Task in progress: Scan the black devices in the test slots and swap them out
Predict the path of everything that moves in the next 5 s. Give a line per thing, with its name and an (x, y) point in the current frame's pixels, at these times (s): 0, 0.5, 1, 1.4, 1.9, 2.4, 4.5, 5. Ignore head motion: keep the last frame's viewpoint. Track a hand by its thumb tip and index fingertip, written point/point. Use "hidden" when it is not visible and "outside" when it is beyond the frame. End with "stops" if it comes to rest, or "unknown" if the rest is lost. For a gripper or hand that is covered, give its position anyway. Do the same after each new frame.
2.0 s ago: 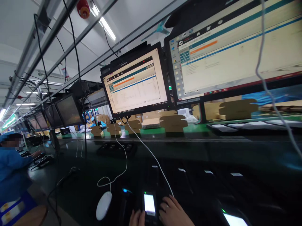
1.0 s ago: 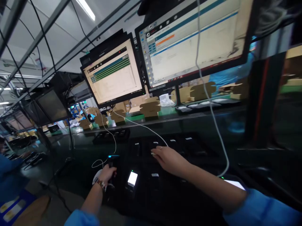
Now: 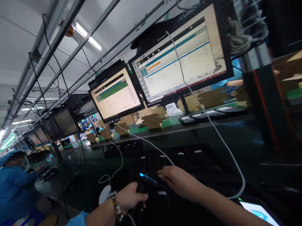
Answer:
black barcode scanner with blue light: (146, 181) (145, 179) (146, 179) (147, 179) (146, 179) (147, 180) (121, 182) (121, 187)
left hand: (145, 197)/(146, 192) (145, 195)/(146, 191) (151, 194)/(146, 189) (153, 194)/(148, 189) (148, 195)/(148, 190) (147, 195)/(148, 190) (130, 191)/(129, 186) unknown
right hand: (164, 175)/(159, 180) (163, 178)/(161, 184) stops

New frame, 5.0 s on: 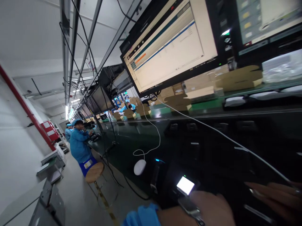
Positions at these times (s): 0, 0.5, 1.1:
black handheld device: (186, 188) (186, 172) (199, 177)
white data cable: hidden (206, 133) (223, 133)

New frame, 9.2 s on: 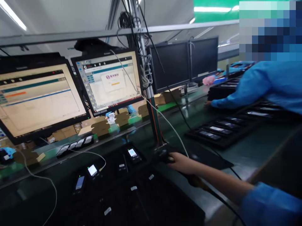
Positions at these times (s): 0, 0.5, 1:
black barcode scanner with green light: (164, 155) (161, 168) (161, 166)
right hand: (171, 166)/(167, 164) (171, 180)/(168, 176) (169, 168)/(164, 159)

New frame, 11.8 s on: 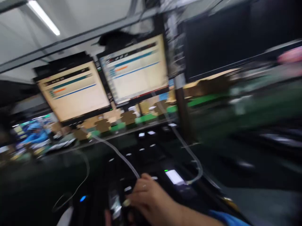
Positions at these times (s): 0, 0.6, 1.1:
black handheld device: (116, 204) (112, 225) (109, 225)
white data cable: (118, 152) (111, 161) (109, 158)
left hand: (139, 188)/(151, 190) (103, 222)/(117, 217) (101, 216)/(118, 222)
right hand: (128, 199)/(127, 208) (128, 218)/outside (127, 219)/outside

